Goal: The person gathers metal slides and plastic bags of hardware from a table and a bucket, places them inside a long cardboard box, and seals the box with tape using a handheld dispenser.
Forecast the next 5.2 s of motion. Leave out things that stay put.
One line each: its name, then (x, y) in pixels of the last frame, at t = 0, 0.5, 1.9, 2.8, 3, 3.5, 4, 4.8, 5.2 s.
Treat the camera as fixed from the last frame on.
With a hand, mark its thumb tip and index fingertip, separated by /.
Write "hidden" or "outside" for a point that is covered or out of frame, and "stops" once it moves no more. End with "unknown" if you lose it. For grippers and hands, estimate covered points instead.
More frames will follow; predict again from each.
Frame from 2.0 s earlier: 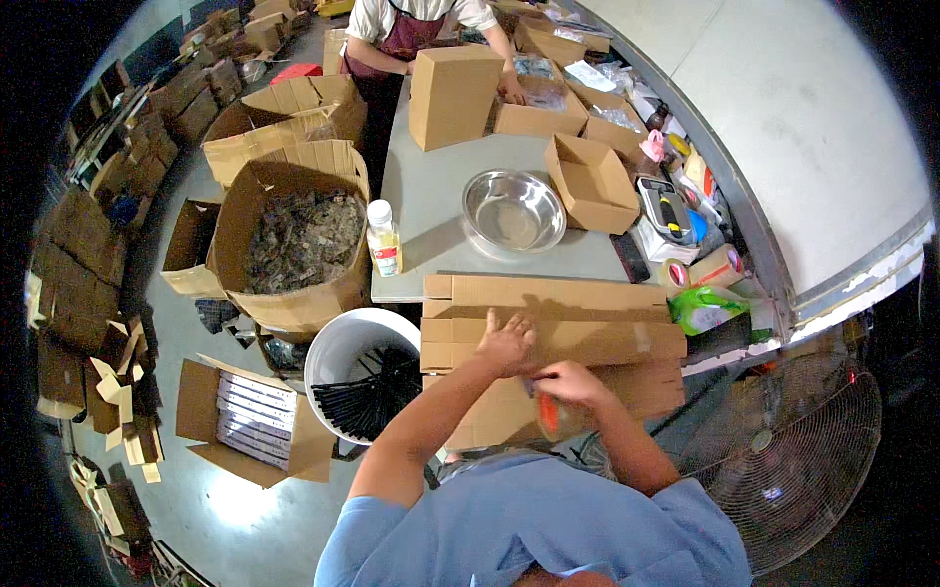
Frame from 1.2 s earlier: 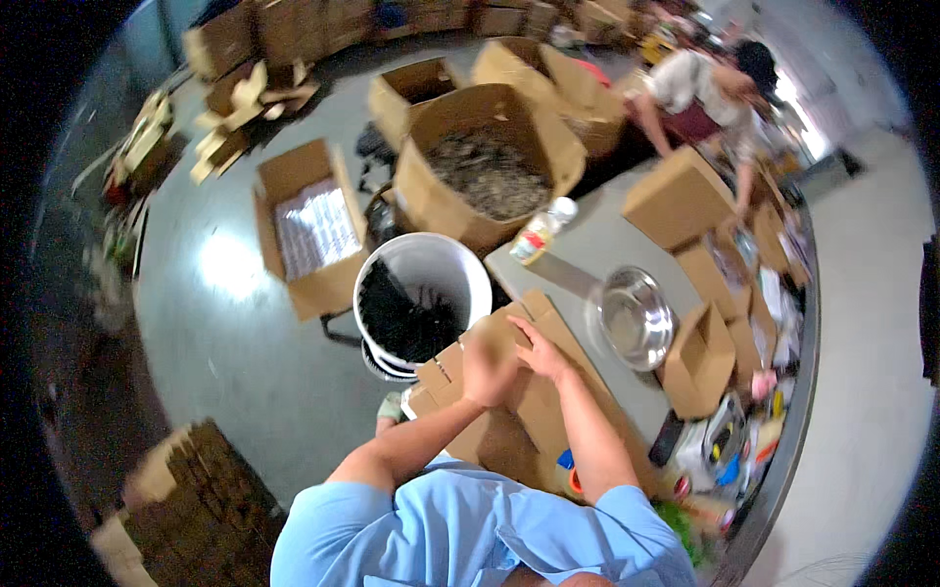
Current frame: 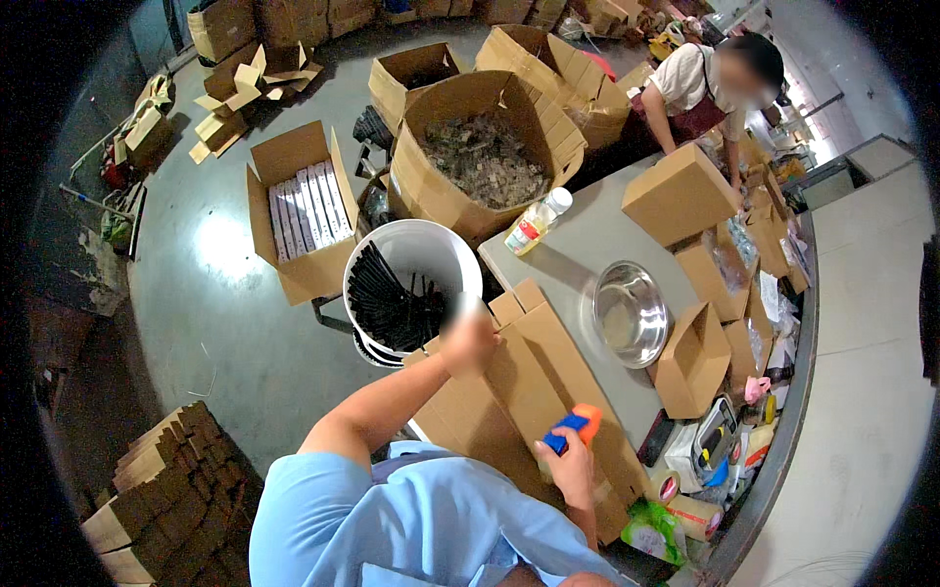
orange and blue tape dispenser: (570, 433) (511, 346) (605, 493) (520, 449) (520, 449) (520, 449) (513, 446) (571, 485) (611, 514)
long folded cardboard box: (526, 396) (532, 409) (566, 451) (546, 464) (558, 466) (537, 459) (536, 452) (542, 468) (511, 456)
left hand: (502, 337)/(492, 329) (487, 306)/(498, 313) (517, 443)/(567, 418) (558, 474)/(597, 464) (562, 477)/(594, 469) (557, 478)/(565, 461) (556, 476)/(553, 468) (566, 480)/(557, 478) (539, 506)/(548, 483)
right hand: (539, 446)/(559, 429) (516, 377)/(533, 344) (587, 506)/(599, 474) (550, 474)/(576, 479) (557, 473)/(575, 476) (546, 480)/(551, 486) (522, 468)/(529, 451) (580, 489)/(586, 488) (603, 517)/(603, 520)

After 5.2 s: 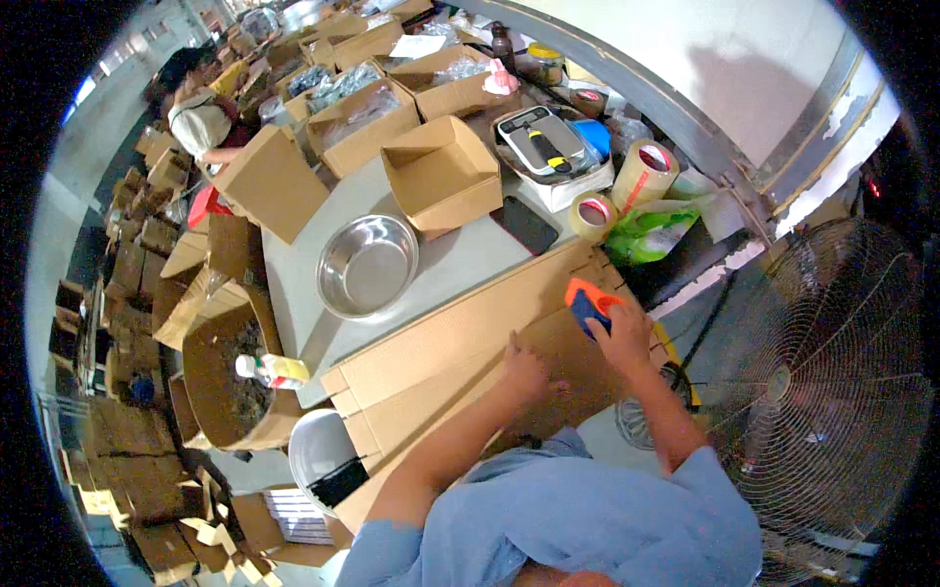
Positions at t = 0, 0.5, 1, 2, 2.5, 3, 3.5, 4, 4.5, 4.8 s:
orange and blue tape dispenser: (590, 308) (600, 347) stops
long folded cardboard box: (470, 433) (455, 432) (484, 502) hidden hidden hidden hidden hidden hidden hidden
bundle of black metal rods: hidden hidden hidden hidden hidden hidden (371, 460) (366, 458) (369, 431) (436, 381)
left hand: (560, 387)/(541, 368) (373, 480)/(340, 474) (412, 428)/(405, 403) outside outside (398, 493)/(386, 488) (381, 449)/(371, 420) (363, 456)/(361, 443) (387, 427)/(386, 416) (505, 367)/(496, 343)
right hand: (583, 328)/(596, 318) (532, 369)/(542, 351) (575, 454)/(563, 445) unknown

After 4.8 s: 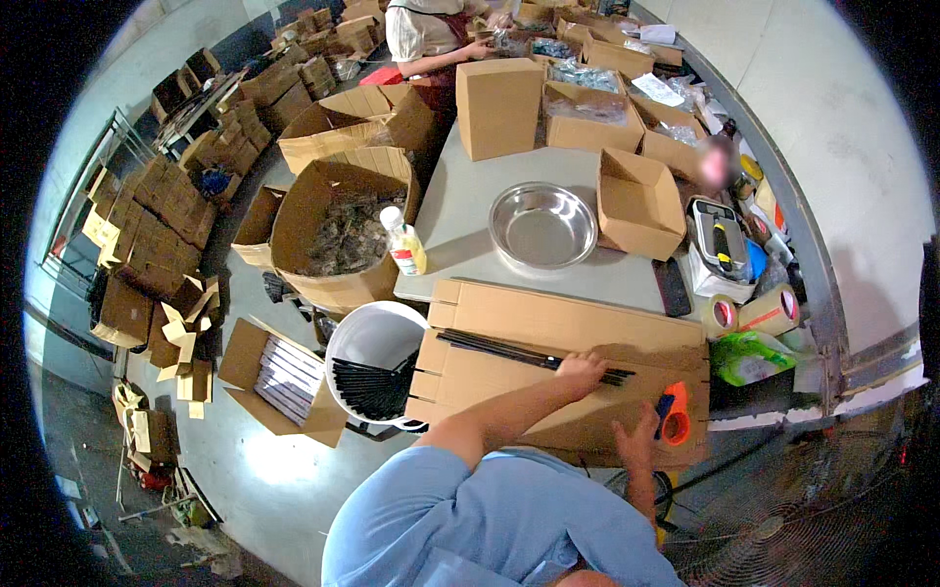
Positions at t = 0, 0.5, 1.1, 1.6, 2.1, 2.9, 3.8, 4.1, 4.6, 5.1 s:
orange and blue tape dispenser: (671, 415) (671, 415) (671, 415) (671, 415) (671, 415) (677, 414) (644, 284) stops
bundle of black metal rods: (532, 357) (536, 356) (560, 360) stops
white metal drawer slides: hidden hidden hidden (293, 397) (302, 386) (523, 354) (522, 344) (527, 346) stops
left hand: (596, 384)/(602, 361) (478, 366)/(440, 327) (399, 344)/(376, 332) (328, 381)/(319, 384) (331, 376)/(336, 384) (471, 358)/(475, 339) (474, 355)/(472, 335) (478, 353)/(476, 333) (511, 334)/(504, 315) outside
right hand: (613, 426)/(643, 403) (596, 395)/(629, 357) (606, 386)/(633, 361) (524, 422)/(549, 392) (526, 427)/(551, 402) (644, 420)/(653, 409) (619, 313)/(622, 308) (585, 383)/(612, 352) (583, 392)/(616, 364) (590, 419)/(617, 402)

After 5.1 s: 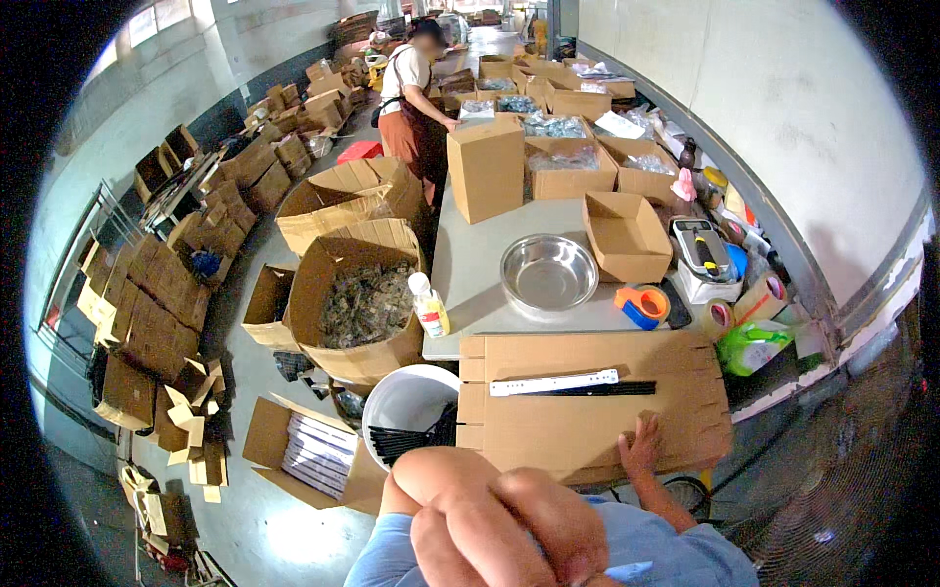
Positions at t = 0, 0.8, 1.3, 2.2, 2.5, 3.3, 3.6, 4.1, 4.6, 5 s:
stainless steel bowl: (548, 273) (548, 273) (548, 273) (548, 273) (548, 273) (548, 277) (525, 276) stops
plastic bag of black parts: hidden hidden hidden hidden hidden (508, 256) (508, 256) (510, 271) (579, 357) (585, 386)
left hand: outside outside (192, 586)/outside (521, 436)/(520, 408) (521, 438)/(522, 410) (521, 444)/(522, 416) (522, 444)/(521, 415) (521, 447)/(520, 422) (570, 399)/(568, 379) (568, 402)/(567, 393)
right hand: (619, 439)/(641, 417) (625, 437)/(644, 417) (623, 439)/(642, 420) (622, 442)/(640, 427) (622, 441)/(640, 425) (570, 311)/(576, 307) (551, 309)/(570, 294) (519, 306)/(519, 287) (567, 409)/(592, 367) (579, 394)/(581, 388)

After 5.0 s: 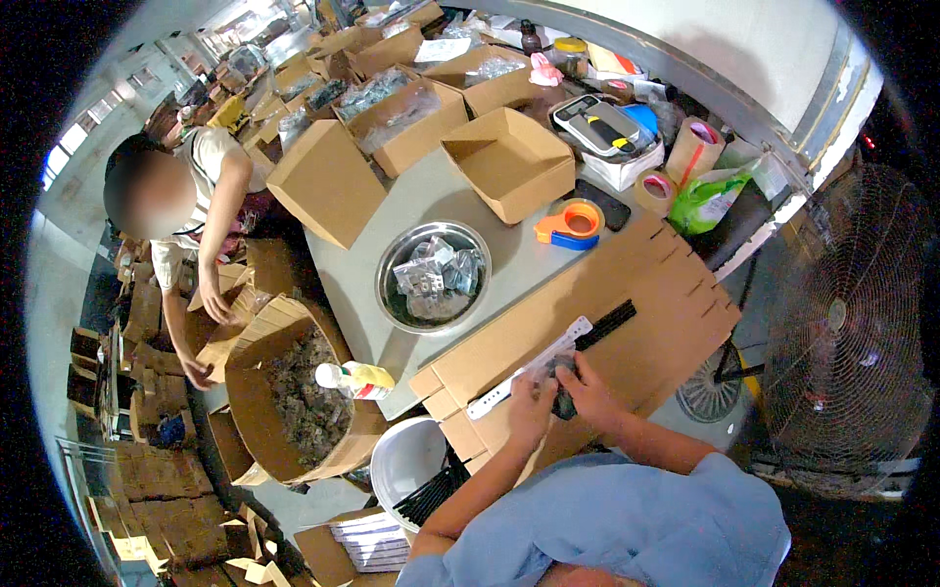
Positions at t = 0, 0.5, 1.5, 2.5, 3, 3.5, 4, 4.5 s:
plastic bag of black parts: (562, 384) (603, 323) (629, 315) stops
plastic bag of dark hardware: (433, 298) (411, 280) (580, 267) (650, 294) stops
clear bag of black fittings: (458, 271) (458, 271) (416, 257) (580, 368) (607, 324) stops
clear bag of small metal hardware: (419, 277) (419, 277) (419, 277) (419, 277) (419, 277) (425, 297) (427, 329) (540, 495)
left hand: (551, 383)/(544, 371) (428, 289)/(383, 277) (396, 265)/(422, 279) (577, 406)/(571, 368) (507, 405)/(490, 382) (457, 306)/(431, 283) (431, 325)/(440, 305) (549, 450)/(554, 453)
right hand: (558, 371)/(555, 357) (602, 310)/(608, 296) (582, 277)/(579, 259) (574, 354)/(576, 322) (641, 281)/(641, 266) (672, 314)/(683, 305) (657, 319)/(663, 310) (530, 429)/(536, 430)

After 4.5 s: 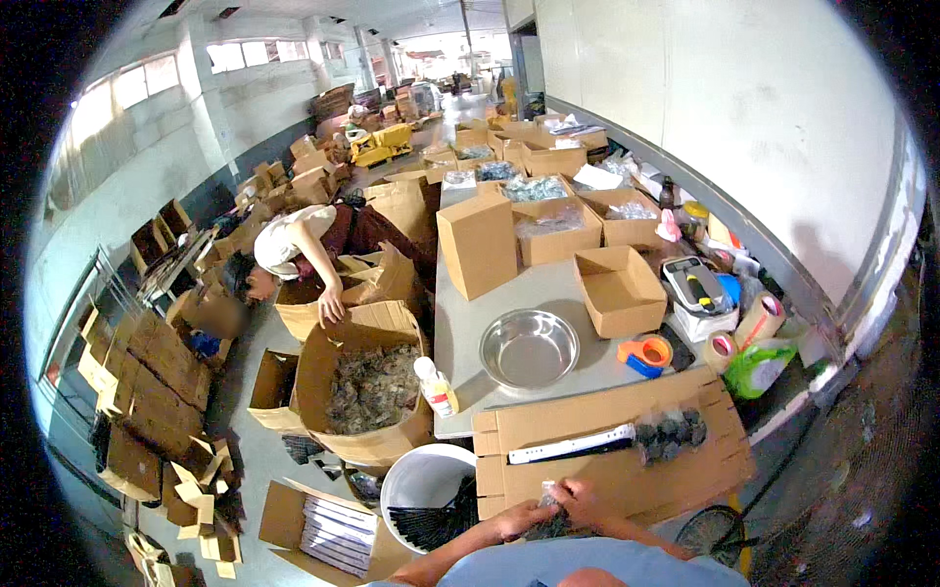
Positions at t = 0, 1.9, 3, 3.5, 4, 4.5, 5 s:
clear bag of small metal hardware: (549, 514) (628, 463) (627, 476) stops
left hand: (559, 511)/(559, 521) (606, 484)/(625, 457) (617, 485)/(615, 461) (622, 483)/(622, 463) (621, 483)/(621, 468) (627, 486)/(628, 464) (628, 487)/(626, 467)
right hand: (552, 489)/(554, 496) (629, 479)/(626, 462) stops

